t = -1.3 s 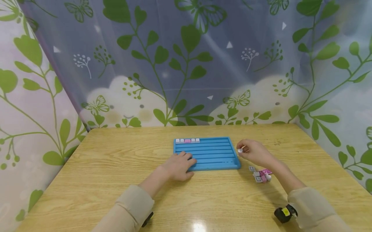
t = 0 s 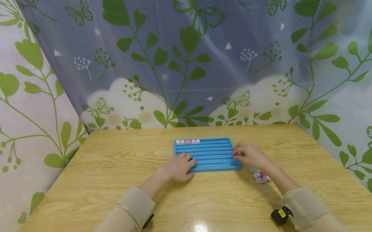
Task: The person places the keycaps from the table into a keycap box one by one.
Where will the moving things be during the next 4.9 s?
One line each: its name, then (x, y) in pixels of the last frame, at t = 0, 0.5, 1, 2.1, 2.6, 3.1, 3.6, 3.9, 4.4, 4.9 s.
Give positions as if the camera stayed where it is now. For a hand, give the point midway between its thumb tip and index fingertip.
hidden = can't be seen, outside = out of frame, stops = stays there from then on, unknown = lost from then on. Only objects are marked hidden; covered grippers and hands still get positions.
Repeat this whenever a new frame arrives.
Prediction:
small white keycap: (238, 154) (234, 153) (230, 147) (216, 139) (206, 140) (204, 141) stops
right hand: (231, 155) (231, 152) (225, 146) (213, 139) (204, 139) (202, 140) stops

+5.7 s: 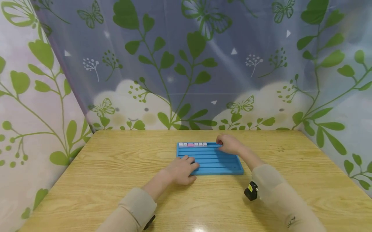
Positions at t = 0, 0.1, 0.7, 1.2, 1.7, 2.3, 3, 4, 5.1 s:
small white keycap: (254, 174) (254, 174) (254, 174) (254, 174) (253, 172) (252, 170) (253, 166) (243, 160) (240, 158)
right hand: (216, 144) (220, 145) (238, 154) (248, 167) (246, 172) (244, 170) (245, 167) (238, 159) (236, 158)

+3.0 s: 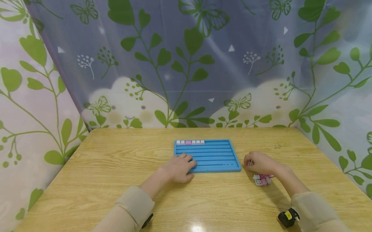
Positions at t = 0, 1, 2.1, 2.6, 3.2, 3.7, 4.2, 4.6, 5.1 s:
small white keycap: (251, 164) (240, 157) (238, 156) (238, 157) (238, 156) (234, 151) (225, 147) (219, 140) (213, 136)
right hand: (242, 164) (235, 156) (233, 156) (233, 156) (233, 156) (229, 152) (221, 145) (216, 140) (210, 137)

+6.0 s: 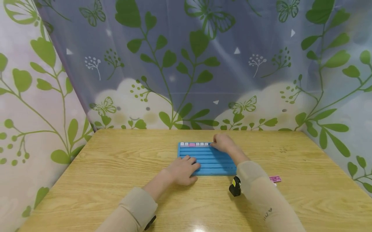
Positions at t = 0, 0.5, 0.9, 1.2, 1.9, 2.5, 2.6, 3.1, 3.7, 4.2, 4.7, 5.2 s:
right hand: (211, 143) (211, 142) (211, 143) (212, 143) (212, 143) (210, 143) (209, 143) (209, 143) (236, 143) (259, 162) (265, 173) (267, 176)

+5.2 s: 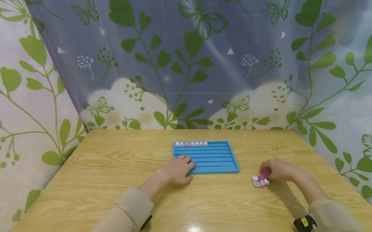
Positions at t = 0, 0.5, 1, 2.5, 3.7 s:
long pink keycap: (265, 175) (264, 170) (260, 165) (243, 153) (223, 137)
right hand: (260, 173) (257, 169) (250, 164) (234, 152) (219, 137)

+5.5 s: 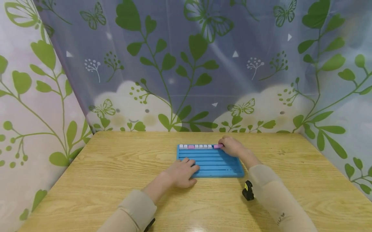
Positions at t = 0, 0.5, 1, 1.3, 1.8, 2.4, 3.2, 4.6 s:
right hand: (217, 145) (217, 145) (216, 145) (217, 145) (216, 145) (216, 145) (234, 142) (249, 177)

